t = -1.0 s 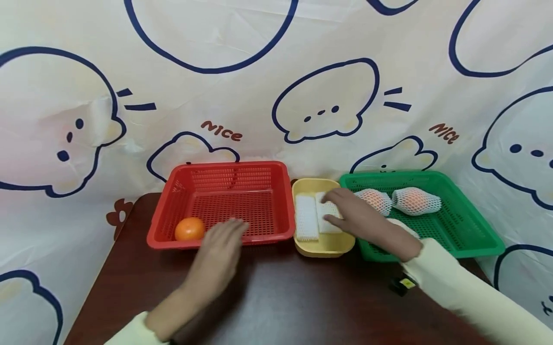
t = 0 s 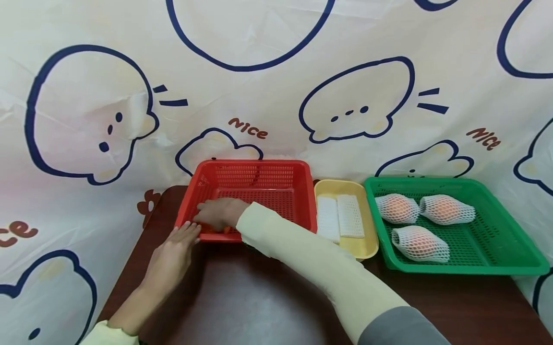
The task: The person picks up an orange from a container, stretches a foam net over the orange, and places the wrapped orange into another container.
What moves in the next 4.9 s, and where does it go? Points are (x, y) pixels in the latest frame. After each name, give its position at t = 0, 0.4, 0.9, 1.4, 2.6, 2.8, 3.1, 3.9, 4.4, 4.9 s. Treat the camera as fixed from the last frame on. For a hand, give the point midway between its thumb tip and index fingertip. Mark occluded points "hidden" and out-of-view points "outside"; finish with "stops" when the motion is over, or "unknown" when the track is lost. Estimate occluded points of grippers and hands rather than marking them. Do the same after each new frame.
orange: (222, 222) (225, 221) (233, 215) (255, 201) (329, 224) (338, 234) (340, 258) (336, 289) stops
left hand: (194, 234) (193, 233) (196, 230) (237, 206) (320, 223) (329, 234) (334, 258) (330, 289) stops
right hand: (201, 230) (210, 219) (226, 219) (246, 204) (321, 220) (330, 231) (333, 257) (327, 287) (331, 217) (326, 214)

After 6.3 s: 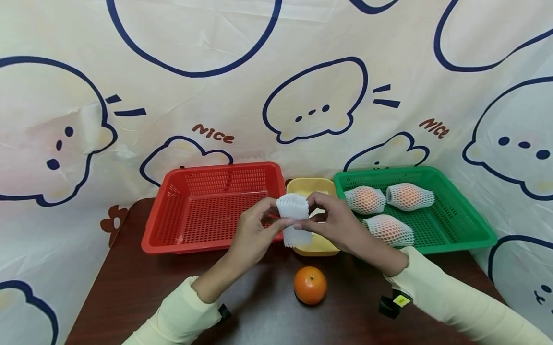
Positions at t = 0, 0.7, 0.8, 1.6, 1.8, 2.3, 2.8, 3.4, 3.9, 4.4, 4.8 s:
white foam net sleeve: (295, 219) (293, 223) (296, 224) (296, 215) (292, 214) (291, 211) (299, 222) (309, 240) (312, 279) stops
left hand: (285, 215) (284, 213) (287, 215) (281, 203) (285, 211) (290, 224) (266, 203) (274, 229) (286, 268) (288, 272) (290, 274)
right hand: (293, 219) (296, 217) (295, 222) (295, 214) (293, 212) (298, 201) (306, 210) (321, 228) (316, 260) stops

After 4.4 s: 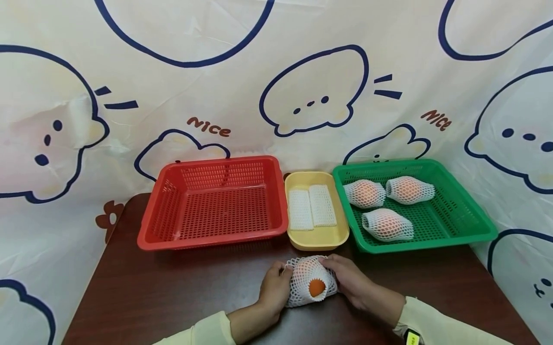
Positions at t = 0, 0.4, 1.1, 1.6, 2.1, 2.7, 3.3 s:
orange: (311, 281) (313, 281) (315, 280) (309, 275) (303, 266) (318, 242) hidden
white foam net sleeve: (309, 281) (311, 282) (313, 280) (308, 277) (303, 269) (317, 248) hidden
left hand: (287, 268) (289, 270) (293, 269) (290, 259) (287, 250) (289, 232) unknown
right hand: (313, 262) (313, 260) (314, 253) (317, 253) (300, 260) (315, 234) unknown

